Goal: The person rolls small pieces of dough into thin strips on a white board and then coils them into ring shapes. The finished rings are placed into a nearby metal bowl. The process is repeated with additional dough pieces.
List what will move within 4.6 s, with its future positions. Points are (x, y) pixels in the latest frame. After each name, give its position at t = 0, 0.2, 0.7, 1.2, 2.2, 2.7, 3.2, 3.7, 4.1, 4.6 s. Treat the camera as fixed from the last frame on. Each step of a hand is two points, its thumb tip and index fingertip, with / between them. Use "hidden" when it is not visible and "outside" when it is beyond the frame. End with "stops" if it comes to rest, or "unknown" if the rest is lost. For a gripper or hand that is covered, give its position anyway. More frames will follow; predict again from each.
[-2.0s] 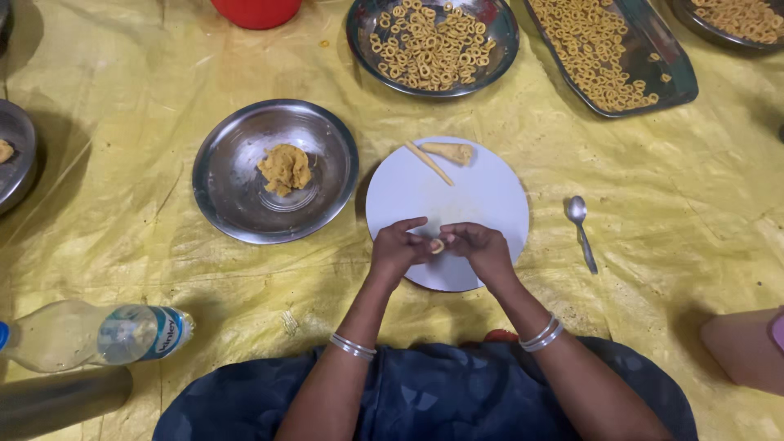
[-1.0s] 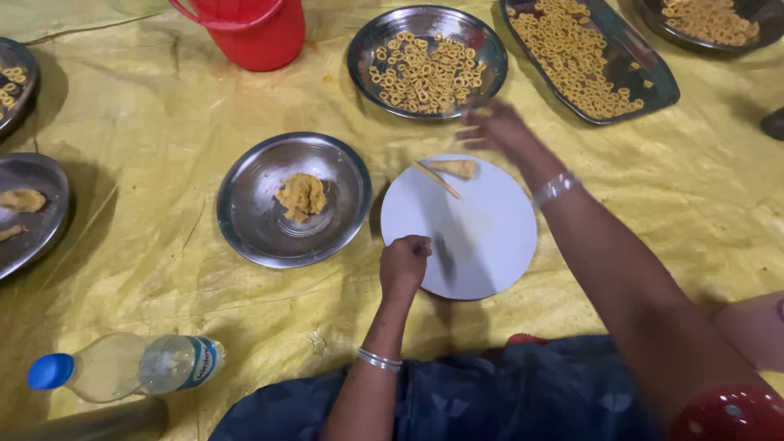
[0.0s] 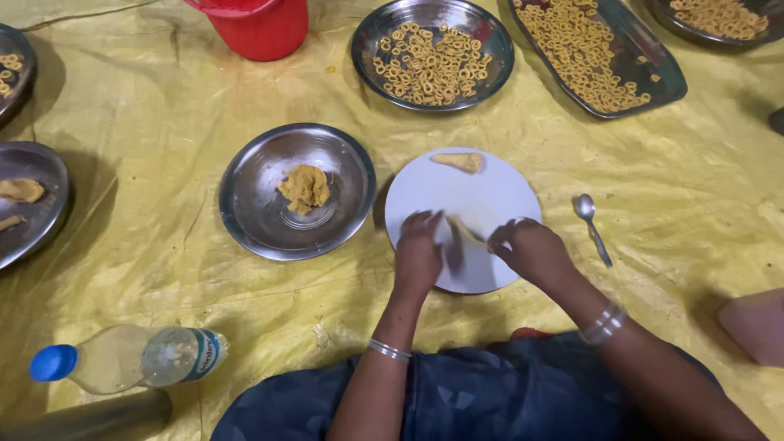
thin dough strip: (467, 232) (485, 263) (483, 255) (450, 234) (468, 245) (466, 249) (460, 253) (457, 239) (453, 228) (457, 236)
left hand: (435, 246)/(440, 216) (466, 265)/(475, 251) (481, 272)/(483, 251) (432, 253)/(431, 214) (412, 248)/(401, 209) (408, 257)/(402, 212) (400, 252)/(402, 216) (409, 263)/(401, 213) (409, 264)/(401, 213) (420, 269)/(405, 219)
right hand: (494, 245)/(493, 245) (503, 258)/(502, 254) (503, 249)/(503, 242) (459, 276)/(476, 230) (439, 288)/(462, 235) (435, 299)/(460, 247) (439, 305)/(461, 250) (435, 277)/(464, 227) (442, 264)/(463, 214) (457, 264)/(476, 219)

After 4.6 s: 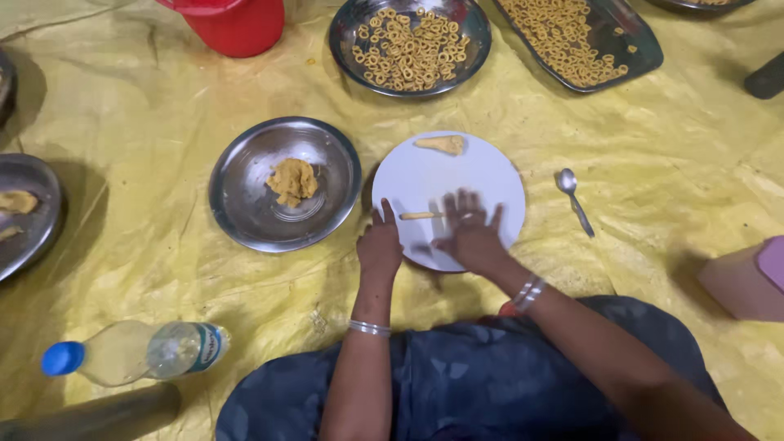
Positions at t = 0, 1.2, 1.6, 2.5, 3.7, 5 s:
thin dough strip: (436, 216) (445, 209) (445, 209) (445, 209) (445, 209) (438, 189)
left hand: (400, 249)/(381, 202) outside (363, 328)/(366, 307) (417, 203)/(418, 190) (390, 218)/(393, 209) (402, 197)/(407, 181)
right hand: (436, 241)/(451, 196) outside (547, 343)/(551, 336) (488, 260)/(489, 218) (554, 225)/(563, 218) (449, 214)/(464, 172)

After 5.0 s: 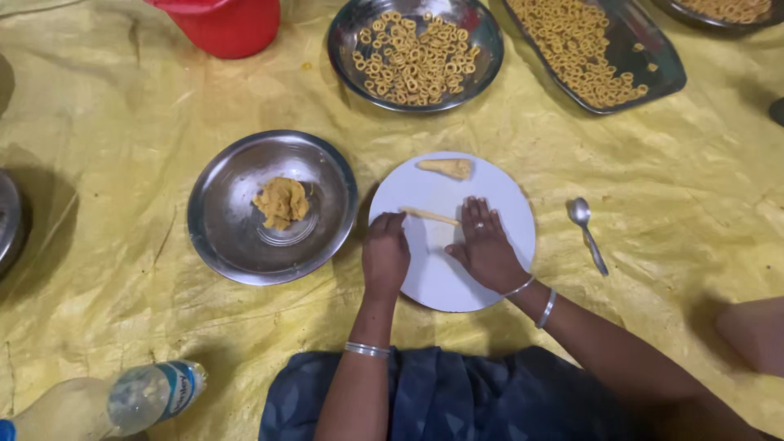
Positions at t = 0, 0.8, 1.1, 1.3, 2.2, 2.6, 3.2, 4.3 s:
thin dough strip: (437, 218) (439, 251) (435, 237) (433, 258) (444, 243) (442, 254) (435, 244) (420, 232)
left hand: (398, 234)/(404, 216) (420, 240)/(407, 214) (425, 241)/(409, 218) (421, 233)/(407, 216) (403, 221)/(394, 215) (414, 262)/(410, 226) (405, 245)/(404, 242) (417, 247)/(429, 231)
right hand: (448, 254)/(467, 208) (445, 299)/(465, 243) (426, 260)/(448, 209) (433, 292)/(456, 236) (405, 283)/(427, 233) (428, 307)/(446, 250) (434, 293)/(452, 235) (435, 256)/(458, 207)

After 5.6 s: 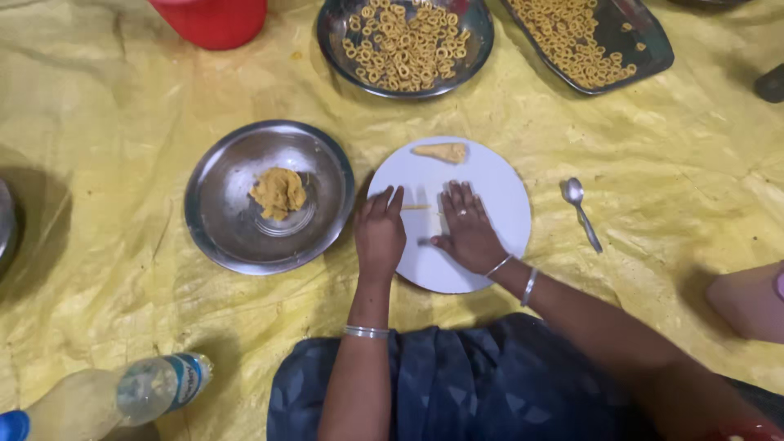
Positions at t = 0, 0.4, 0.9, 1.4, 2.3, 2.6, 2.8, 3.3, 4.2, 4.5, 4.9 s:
small rolled dough piece: (440, 213) (439, 225) hidden hidden (453, 230) (466, 237) (460, 229) (456, 222) (462, 233) (460, 216) (459, 231)
right hand: (430, 243)/(446, 194) (434, 267)/(448, 218) (426, 265)/(449, 214) (416, 252)/(443, 201) (460, 265)/(472, 215) (475, 281)/(493, 229) (462, 258)/(476, 208) (459, 251)/(474, 200) (473, 285)/(484, 232) (462, 255)/(480, 205) (436, 286)/(453, 232)

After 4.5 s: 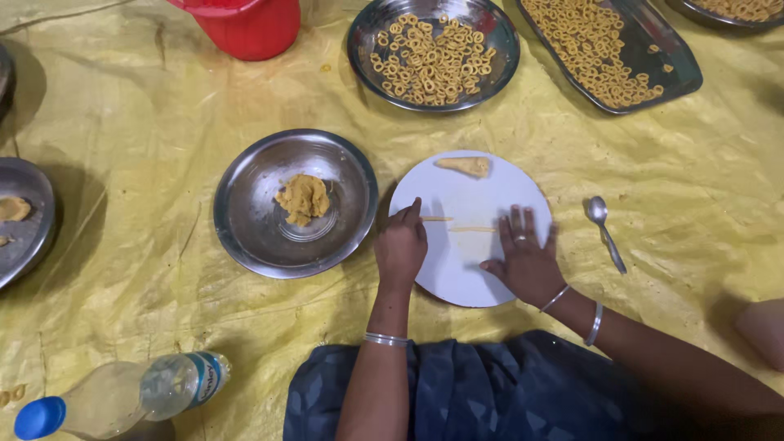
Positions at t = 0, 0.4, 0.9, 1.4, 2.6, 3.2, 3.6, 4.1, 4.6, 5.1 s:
small rolled dough piece: (479, 229) (477, 244) (474, 246) (475, 253) hidden (462, 242) hidden hidden hidden hidden
left hand: (417, 222)/(417, 199) (418, 221)/(418, 199) (419, 222)/(418, 197) (419, 222)/(419, 199) (416, 224)/(416, 200) (417, 222)/(417, 200) (423, 234)/(432, 217) (417, 237)/(429, 200) (411, 226)/(417, 195) (410, 224)/(415, 195)
right hand: (480, 268)/(499, 219) (452, 298)/(471, 246) (448, 314)/(463, 256) (438, 302)/(458, 250) (451, 237)/(479, 191) (457, 216)/(493, 178) (463, 298)/(462, 241) (463, 329)/(442, 266) (463, 302)/(454, 243) (466, 287)/(463, 229)

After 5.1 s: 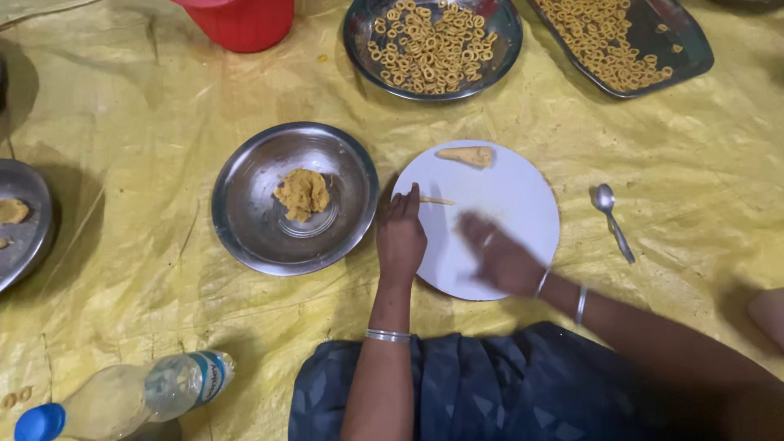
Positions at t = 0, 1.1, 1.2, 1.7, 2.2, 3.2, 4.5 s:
small rolled dough piece: hidden hidden (486, 210) (481, 196) (466, 218) (458, 233) (461, 237)
left hand: (409, 216)/(413, 187) (408, 218)/(410, 183) (407, 218)/(410, 183) (430, 223)/(437, 213) (449, 216)/(456, 212) (451, 226)/(443, 202) (457, 238)/(452, 213)
right hand: (466, 279)/(463, 220) (466, 275)/(468, 219) (487, 236)/(494, 190) (480, 196)/(484, 195) (484, 210)/(485, 204) (460, 231)/(461, 223) (487, 233)/(486, 228)

